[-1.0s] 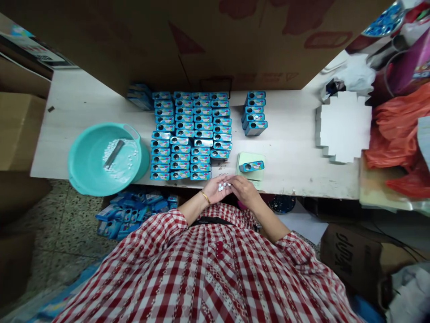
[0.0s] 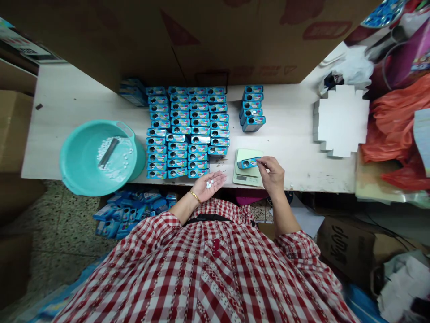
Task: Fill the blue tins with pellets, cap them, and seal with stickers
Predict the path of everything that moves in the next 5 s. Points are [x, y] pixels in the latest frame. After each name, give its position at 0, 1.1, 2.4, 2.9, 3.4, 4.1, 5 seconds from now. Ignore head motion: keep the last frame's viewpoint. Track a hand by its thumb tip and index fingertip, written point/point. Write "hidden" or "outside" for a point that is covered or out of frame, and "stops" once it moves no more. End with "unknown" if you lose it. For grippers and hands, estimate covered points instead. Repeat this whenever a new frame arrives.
blue tin: [249, 163] [216, 163] [218, 160] stops
handful of white pellets: [210, 184] [205, 187] [214, 185] [217, 185] [225, 181] hidden hidden
left hand: [214, 174]/[222, 172] [208, 175]/[209, 180] [215, 178]/[222, 178] [220, 179]/[223, 178] [224, 176]/[230, 175] [215, 183]/[223, 182] [210, 178]/[218, 177]
right hand: [259, 163]/[255, 162] [221, 167]/[217, 160] [214, 191]/[209, 188] [222, 183]/[219, 184] [251, 166]/[248, 163] [220, 193]/[218, 195] [267, 161]/[265, 160]

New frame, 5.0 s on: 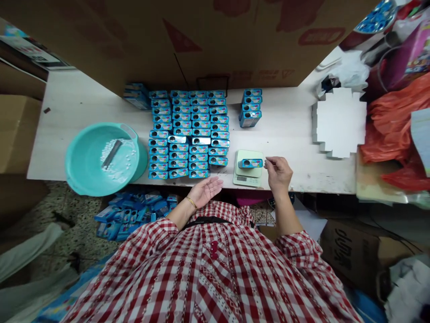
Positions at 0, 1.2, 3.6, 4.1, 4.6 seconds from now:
blue tin: [251, 163] [247, 166] [218, 168] stops
blue tin: [251, 118] [251, 118] hidden [248, 161] [250, 162]
left hand: [211, 178]/[218, 177] [208, 177]/[210, 181] [118, 143]/[108, 143] [117, 142]/[114, 144] unknown
right hand: [266, 161]/[264, 160] [250, 169]/[248, 160] unknown

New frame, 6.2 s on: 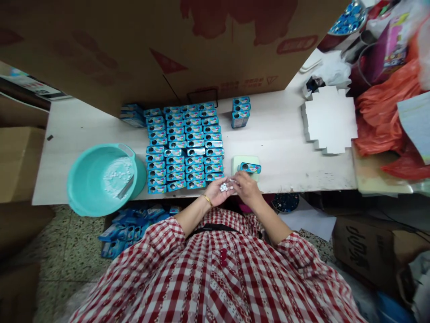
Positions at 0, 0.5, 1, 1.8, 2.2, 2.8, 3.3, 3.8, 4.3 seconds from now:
blue tin: [250, 168] [250, 168] [250, 168] [250, 168] [249, 168] [239, 139] [233, 133] stops
blue tin: [241, 118] [241, 118] [241, 118] [241, 118] [241, 118] [241, 118] [239, 114] [246, 122] [243, 169]
handful of white pellets: [224, 188] [220, 187] [215, 194] [212, 194] [208, 193] [199, 188] [194, 193] [200, 192] [216, 189]
left hand: [227, 178]/[231, 179] [221, 177]/[229, 176] [216, 184]/[224, 182] [213, 185]/[220, 182] [209, 185]/[216, 182] [200, 181]/[206, 178] [194, 183]/[199, 181] [201, 184]/[207, 182] [216, 180]/[224, 180]
right hand: [233, 181]/[230, 180] [247, 167]/[243, 164] [266, 170]/[265, 168] [266, 168]/[263, 166] [252, 173]/[256, 158] [240, 144]/[240, 136] [238, 119]/[238, 120] [252, 124]/[248, 123] [243, 176]/[239, 173]

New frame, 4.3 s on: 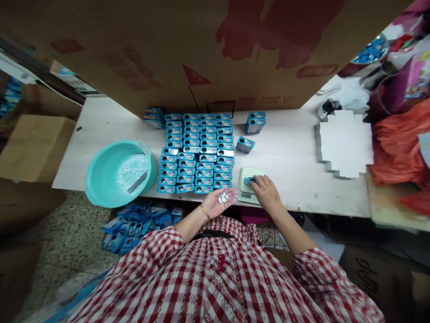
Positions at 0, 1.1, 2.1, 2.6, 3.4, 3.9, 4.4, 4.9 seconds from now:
handful of white pellets: [223, 197] hidden [233, 189] [234, 188] [219, 209] [216, 210] [224, 204] [222, 204]
left hand: [225, 189]/[232, 190] [224, 203]/[226, 206] [233, 178]/[240, 178] [235, 180]/[237, 181] [224, 201]/[231, 200] [221, 202]/[227, 201] [227, 197]/[231, 198] [224, 196]/[230, 198]
right hand: [252, 188]/[248, 184] [219, 216]/[215, 212] [246, 196]/[236, 189] [259, 192]/[257, 182] [226, 215]/[223, 208] [221, 214]/[219, 212] [243, 198]/[239, 195] [265, 185]/[263, 184]

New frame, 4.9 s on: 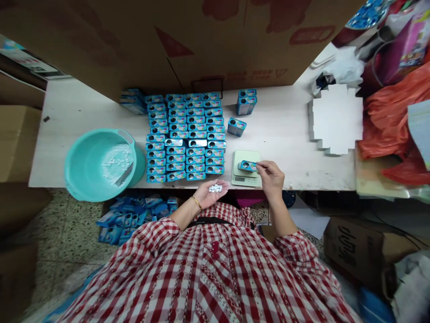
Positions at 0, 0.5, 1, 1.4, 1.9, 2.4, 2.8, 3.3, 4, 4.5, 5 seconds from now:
blue tin: [248, 166] [248, 166] [251, 166] [262, 127] [233, 113] stops
blue tin: [247, 104] [247, 104] [247, 104] [247, 104] [247, 104] [262, 116] [241, 160] [246, 160] stops
handful of white pellets: [215, 188] [220, 188] [209, 188] [204, 186] [192, 188] [199, 185] [214, 182] [208, 193] [215, 187] [215, 188] [211, 192]
left hand: [217, 181]/[223, 182] [222, 179]/[226, 180] [212, 179]/[215, 181] [207, 179]/[210, 177] [193, 181]/[196, 179] [200, 177]/[204, 176] [215, 174]/[221, 172] [212, 183]/[217, 181] [217, 178]/[225, 176] [218, 179]/[226, 178] [217, 182]/[224, 182]
right hand: [258, 166]/[256, 165] [230, 182]/[225, 182] [253, 172]/[257, 158] [264, 133]/[268, 123] [238, 112]/[236, 108] [267, 119]/[265, 117] [245, 168]/[242, 163] [214, 194]/[209, 187] [243, 162]/[240, 160] [225, 184]/[219, 179] [216, 194]/[212, 192]

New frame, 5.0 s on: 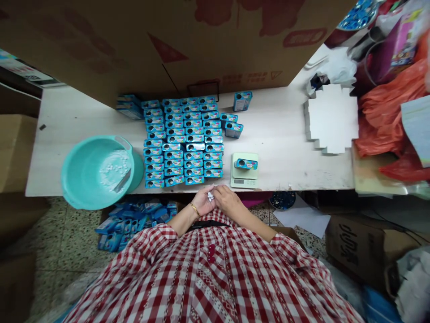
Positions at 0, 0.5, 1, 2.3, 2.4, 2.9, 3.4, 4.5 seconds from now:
handful of white pellets: [210, 196] [214, 188] [211, 191] [207, 193] [208, 193] [212, 194] stops
left hand: [215, 185]/[223, 185] [218, 177]/[227, 177] [214, 181]/[224, 179] [211, 184]/[219, 182] [211, 184]/[219, 182] [214, 183]/[225, 184] [217, 184]/[224, 185] [215, 187]/[218, 182]
right hand: [215, 197]/[211, 196] [245, 167]/[241, 164] [249, 164]/[246, 161] [252, 172]/[246, 170] [251, 171]/[243, 169] [213, 200]/[207, 196] [220, 193]/[215, 193] [265, 175]/[267, 167]

